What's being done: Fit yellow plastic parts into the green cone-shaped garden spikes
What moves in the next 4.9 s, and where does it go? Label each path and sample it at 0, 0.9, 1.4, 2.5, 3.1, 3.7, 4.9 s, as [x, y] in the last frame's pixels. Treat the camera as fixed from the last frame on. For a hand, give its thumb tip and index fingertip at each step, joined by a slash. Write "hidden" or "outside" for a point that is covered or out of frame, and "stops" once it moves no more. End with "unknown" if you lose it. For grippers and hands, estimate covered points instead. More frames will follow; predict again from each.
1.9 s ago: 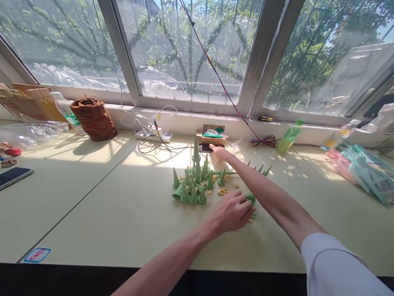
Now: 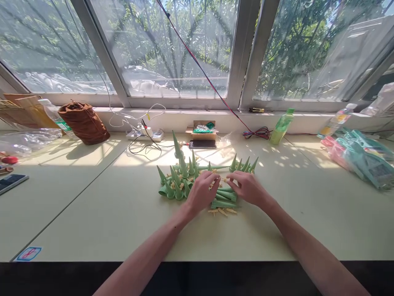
green cone-shaped garden spike: [227, 190] [223, 172] [219, 174] [219, 175] [212, 170] stops
left hand: [219, 179]/[221, 181] [210, 171]/[211, 174] [221, 175]/[221, 179] [222, 175]/[221, 176] [215, 170]/[212, 173] [214, 170]/[212, 173] [211, 169]/[210, 175]
right hand: [229, 181]/[226, 181] [232, 172]/[229, 173] [225, 182]/[223, 175] [220, 185]/[221, 175] [220, 197]/[221, 194] [222, 191]/[221, 190] [229, 208]/[230, 211]

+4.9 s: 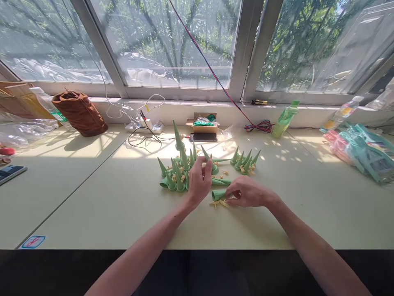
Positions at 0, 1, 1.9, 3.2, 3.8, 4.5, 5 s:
small yellow plastic valve: [226, 201] [226, 184] [226, 170] [225, 170] [224, 169] [222, 169] [223, 174]
left hand: [212, 162]/[211, 167] [217, 164]/[215, 170] [220, 166]/[219, 171] [221, 168]/[220, 171] stops
right hand: [230, 200]/[230, 203] [229, 186]/[229, 189] [230, 172]/[230, 172] [230, 172]/[228, 171] [227, 173]/[224, 167] [226, 174]/[223, 169] [225, 173]/[226, 178]

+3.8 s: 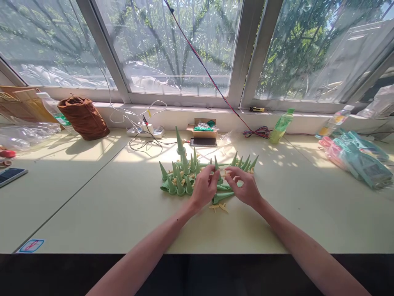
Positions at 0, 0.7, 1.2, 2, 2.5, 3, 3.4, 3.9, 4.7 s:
green cone-shaped garden spike: [217, 172] [217, 172] [218, 172] [221, 172] [225, 175] [226, 176] [225, 177] [224, 177] [226, 168]
small yellow plastic valve: [223, 173] [222, 173] [223, 178] [228, 174] [230, 171] [230, 172] [229, 172] [228, 172] [232, 168]
left hand: [221, 171]/[219, 174] [220, 172]/[219, 175] [221, 173]/[220, 175] [218, 171]/[223, 172] [222, 171]/[221, 186] [224, 172]/[221, 188] [221, 170]/[219, 191] [224, 173]/[219, 185] [219, 169]/[223, 181]
right hand: [227, 177]/[224, 171] [225, 178]/[223, 174] [225, 177]/[226, 182] [231, 173]/[229, 179] [231, 173]/[229, 178] [231, 173]/[230, 177] [230, 173]/[228, 176] [230, 172]/[229, 178] [234, 170]/[232, 175]

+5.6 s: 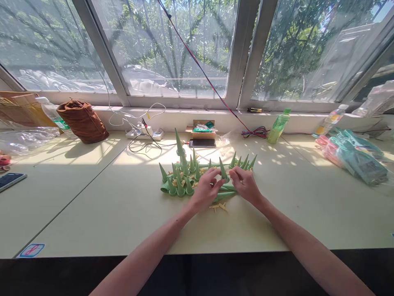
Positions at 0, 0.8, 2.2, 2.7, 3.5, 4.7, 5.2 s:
left hand: [227, 179]/[229, 176] [219, 170]/[220, 183] [224, 176]/[225, 171] [223, 173]/[220, 184] [226, 179]/[225, 173] [223, 174]/[221, 188] [230, 183]/[223, 186]

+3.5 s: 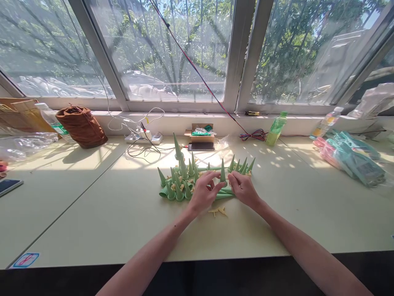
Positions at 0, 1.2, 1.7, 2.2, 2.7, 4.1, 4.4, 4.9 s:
left hand: [225, 183]/[224, 177] [222, 178]/[220, 191] [229, 186]/[222, 190] [224, 181]/[222, 184] [218, 172]/[221, 189] [222, 178]/[223, 173] [217, 172]/[219, 186] [221, 174]/[221, 189]
right hand: [228, 175]/[234, 186] [227, 178]/[228, 184] [229, 175]/[233, 186] [229, 176]/[231, 185] [229, 176]/[228, 184] [231, 174]/[232, 183] [230, 174]/[230, 181] [228, 177]/[227, 183]

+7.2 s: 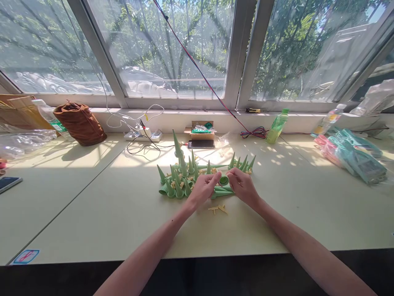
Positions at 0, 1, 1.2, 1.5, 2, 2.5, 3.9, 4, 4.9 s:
green cone-shaped garden spike: [223, 180] [222, 174] [222, 174] [225, 172] [224, 177] [223, 179] [220, 169] stops
left hand: [221, 173]/[218, 192] [228, 184]/[227, 180] [228, 184]/[229, 178] [220, 172]/[220, 171] [222, 172]/[222, 189] [224, 176]/[222, 187] [220, 173]/[220, 172] [221, 174]/[220, 172] [222, 175]/[221, 178]

